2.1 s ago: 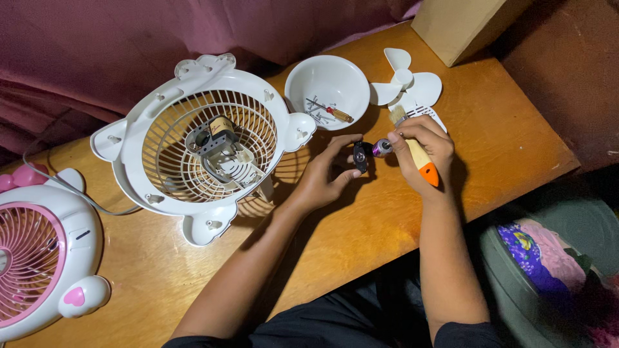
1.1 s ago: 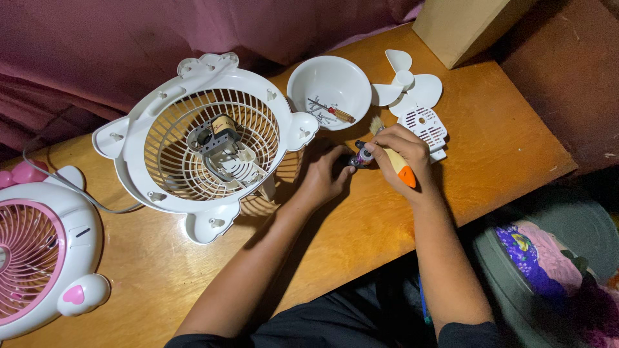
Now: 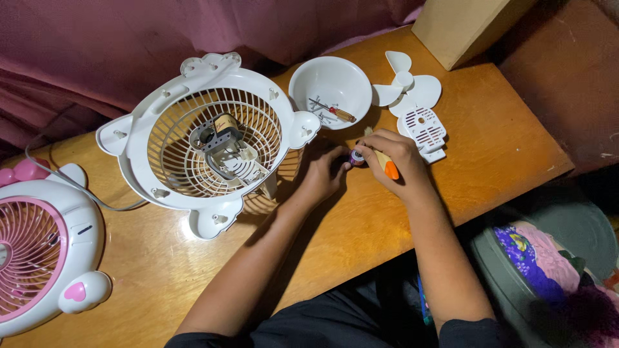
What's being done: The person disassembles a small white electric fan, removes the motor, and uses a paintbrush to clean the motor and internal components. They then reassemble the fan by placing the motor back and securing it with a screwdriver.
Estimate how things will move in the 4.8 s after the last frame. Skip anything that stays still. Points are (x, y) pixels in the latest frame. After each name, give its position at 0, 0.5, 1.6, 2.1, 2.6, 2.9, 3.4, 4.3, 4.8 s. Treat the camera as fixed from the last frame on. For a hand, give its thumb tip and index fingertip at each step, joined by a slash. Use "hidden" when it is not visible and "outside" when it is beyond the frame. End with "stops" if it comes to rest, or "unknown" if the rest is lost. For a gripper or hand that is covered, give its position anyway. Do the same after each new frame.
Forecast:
paintbrush with orange-tipped handle: (382, 158) (381, 161) (376, 156) (377, 153) (382, 153) (385, 145) (394, 129) (391, 141) (374, 173)
purple motor rotor: (357, 157) (355, 158) (356, 147) (357, 149) (360, 147) (367, 139) (373, 129) stops
dark metal bearing bracket: (348, 162) (347, 162) hidden hidden (365, 157) (375, 152) (380, 150) hidden hidden
right hand: (359, 148)/(361, 141) (357, 151)/(365, 149) (357, 139)/(369, 142) (352, 143)/(372, 138) (362, 139)/(369, 136) (367, 129)/(373, 126) (374, 118)/(383, 117) (368, 123)/(390, 105) (353, 151)/(361, 148)

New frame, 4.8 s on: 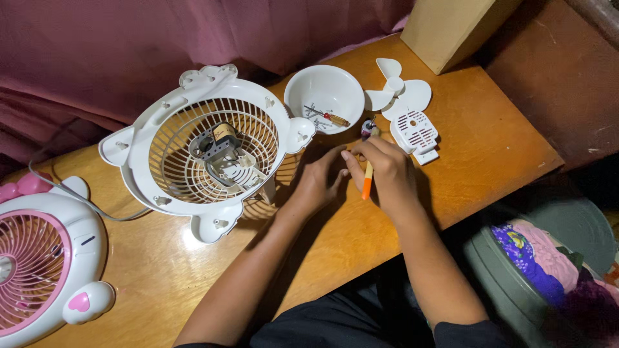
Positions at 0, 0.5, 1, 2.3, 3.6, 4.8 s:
paintbrush with orange-tipped handle: (368, 174) (378, 173) (342, 176) (252, 210) (208, 149) (222, 156)
motor stator with coil: (216, 143) (216, 143) (216, 143) (216, 143) (214, 158) (209, 158)
white rear fan housing: (209, 153) (209, 153) (209, 153) (195, 170) (206, 172) (196, 177)
left hand: (346, 172)/(343, 146) (341, 188)/(353, 156) (301, 195)/(310, 167) (231, 232)/(223, 222) (238, 215)/(248, 199) (221, 208)/(219, 208)
right hand: (347, 154)/(355, 150) (355, 149)/(361, 153) (311, 147)/(321, 154) (219, 201)/(234, 200) (213, 156)/(203, 142) (218, 180)/(206, 151)

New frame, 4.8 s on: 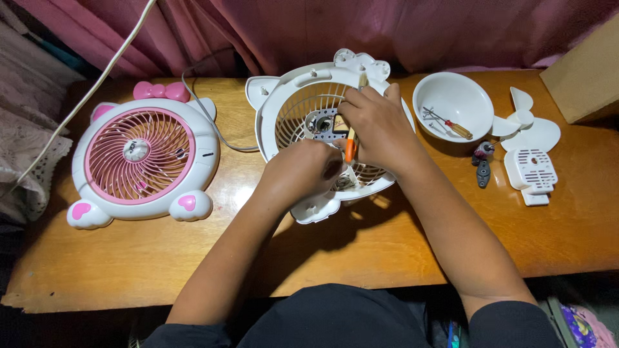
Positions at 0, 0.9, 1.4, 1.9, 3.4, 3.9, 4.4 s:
paintbrush with orange-tipped handle: (354, 126) (377, 124) (385, 127) (416, 99) (382, 118) stops
motor stator with coil: (328, 125) (339, 124) (336, 128) (323, 123) (318, 134) stops
left hand: (334, 171)/(330, 171) (329, 148)/(330, 89) (338, 156)/(322, 102) (329, 147)/(312, 103) (327, 158)/(301, 117) (328, 159)/(300, 119) (326, 160)/(301, 122)
right hand: (340, 146)/(344, 116) (343, 155)/(342, 108) (353, 146)/(347, 107) (406, 100)/(420, 90) (377, 122)/(378, 115) stops

